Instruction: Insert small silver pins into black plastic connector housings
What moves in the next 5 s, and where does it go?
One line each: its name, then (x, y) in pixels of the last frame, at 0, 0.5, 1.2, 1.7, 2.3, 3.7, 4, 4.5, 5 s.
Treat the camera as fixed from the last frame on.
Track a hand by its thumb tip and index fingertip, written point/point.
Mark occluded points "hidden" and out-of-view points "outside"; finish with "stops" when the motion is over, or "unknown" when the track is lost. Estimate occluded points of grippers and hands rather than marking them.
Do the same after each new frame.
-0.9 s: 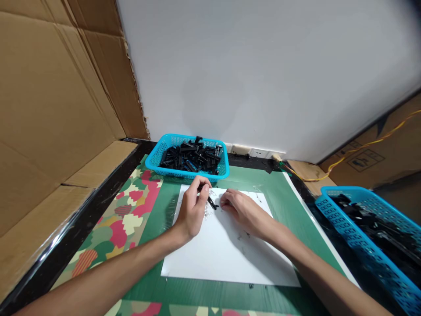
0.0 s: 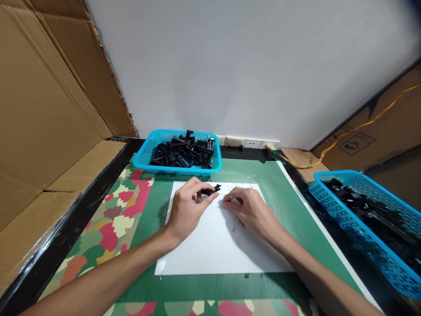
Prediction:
black plastic connector housing: (209, 190) (220, 209) (220, 211) (219, 212) (225, 208) (219, 207) (217, 203) (247, 174) hidden
left hand: (216, 194)/(215, 192) (224, 213)/(223, 214) (225, 213)/(221, 217) (225, 213)/(220, 217) (225, 215)/(225, 213) (222, 211)/(221, 210) (222, 205)/(222, 200) (218, 197)/(217, 187) (167, 164)/(177, 159)
right hand: (227, 201)/(224, 205) (230, 199)/(226, 202) (228, 200)/(225, 204) (235, 186)/(230, 195) (234, 179)/(228, 187) (232, 181)/(222, 190) (239, 193)/(226, 194) (266, 181)/(256, 180) (347, 187)/(354, 188)

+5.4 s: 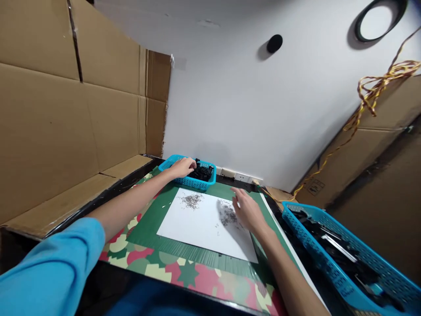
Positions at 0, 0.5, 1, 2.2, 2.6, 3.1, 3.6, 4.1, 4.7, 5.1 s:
black plastic connector housing: hidden hidden (188, 180) (190, 210) (194, 217) (198, 206) stops
left hand: (195, 170)/(196, 168) (204, 167)/(203, 162) (198, 179)/(197, 181) (203, 192)/(199, 198) (211, 204)/(213, 213) (212, 204)/(209, 211) (213, 207)/(209, 213) (212, 207)/(210, 209) (211, 211)/(210, 211) (210, 211)/(208, 210)
right hand: (236, 199)/(230, 189) (225, 207)/(224, 208) (223, 206)/(224, 208) (218, 209)/(220, 212) (216, 204)/(218, 208) (213, 208)/(214, 212) (210, 212)/(213, 216) (210, 211)/(213, 216) (209, 215)/(212, 218) (212, 212)/(217, 216)

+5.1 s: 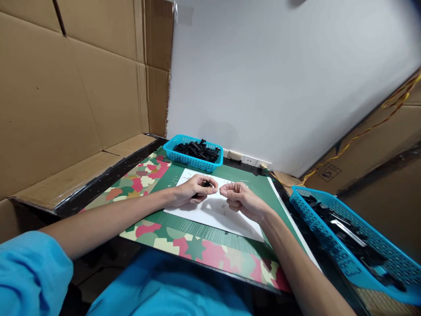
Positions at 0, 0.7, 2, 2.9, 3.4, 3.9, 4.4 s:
black plastic connector housing: (206, 184) (204, 183) (200, 192) (204, 186) (211, 183) (212, 185) (213, 186)
left hand: (219, 191)/(216, 190) (219, 187)/(216, 188) (217, 183)/(217, 189) (212, 178)/(215, 176) (214, 200)/(219, 176) (212, 204)/(223, 177) (212, 205)/(224, 178)
right hand: (221, 192)/(226, 196) (228, 193)/(233, 197) (220, 184)/(221, 188) (218, 186)/(219, 189) (220, 186)/(222, 189) (220, 195)/(217, 196) (218, 197)/(216, 200)

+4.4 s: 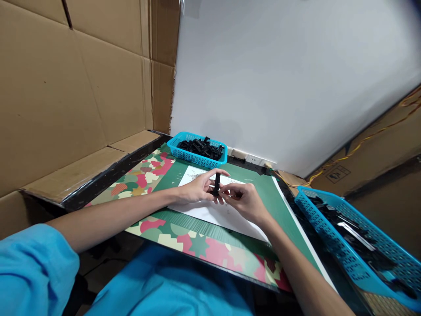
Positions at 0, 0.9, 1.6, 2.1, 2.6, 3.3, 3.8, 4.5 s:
left hand: (217, 203)/(228, 176) (217, 204)/(229, 178) (222, 206)/(231, 178) (227, 205)/(234, 176) (228, 201)/(229, 174) (225, 190)/(222, 171) (223, 188)/(217, 172) (223, 187)/(216, 174)
right hand: (222, 195)/(220, 198) (220, 195)/(217, 198) (221, 196)/(218, 198) (230, 180)/(229, 186) (236, 175)/(230, 181) (246, 173)/(233, 176) (236, 177)/(228, 178) (233, 177)/(225, 179)

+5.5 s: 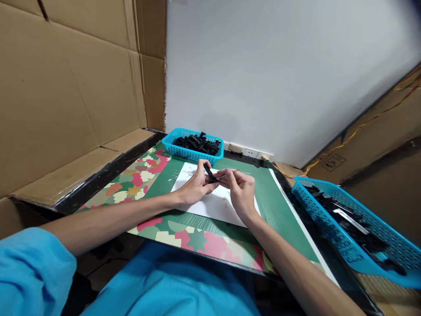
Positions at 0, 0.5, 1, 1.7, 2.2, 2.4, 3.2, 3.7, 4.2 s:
black plastic connector housing: (210, 173) (211, 175) (212, 177) (212, 178) (212, 181) (210, 186) (210, 187) (212, 188) (206, 179)
left hand: (221, 183)/(212, 170) (221, 183)/(215, 167) (219, 177)/(218, 170) (219, 178)/(219, 173) (219, 179)/(221, 177) (222, 178)/(219, 183) (223, 182)/(219, 186) (225, 189)/(220, 189) (215, 180)/(212, 181)
right hand: (227, 169)/(218, 175) (233, 179)/(232, 183) (228, 187)/(227, 187) (227, 188)/(228, 187) (226, 187)/(228, 187) (223, 186)/(225, 184) (223, 185)/(221, 182) (228, 195)/(228, 194) (226, 196)/(224, 196)

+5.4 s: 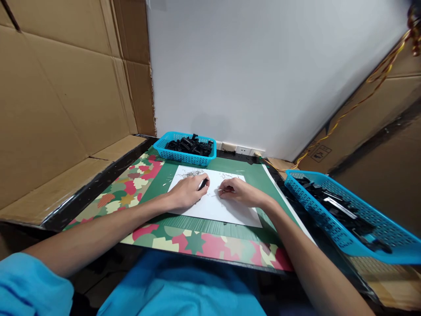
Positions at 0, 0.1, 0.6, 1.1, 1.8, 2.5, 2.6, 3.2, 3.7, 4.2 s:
left hand: (208, 186)/(209, 187) (209, 187)/(210, 187) (219, 188)/(217, 188) (219, 183)/(216, 185) stops
right hand: (221, 195)/(222, 196) (221, 192)/(223, 194) (218, 186)/(219, 187) (218, 183)/(219, 185) stops

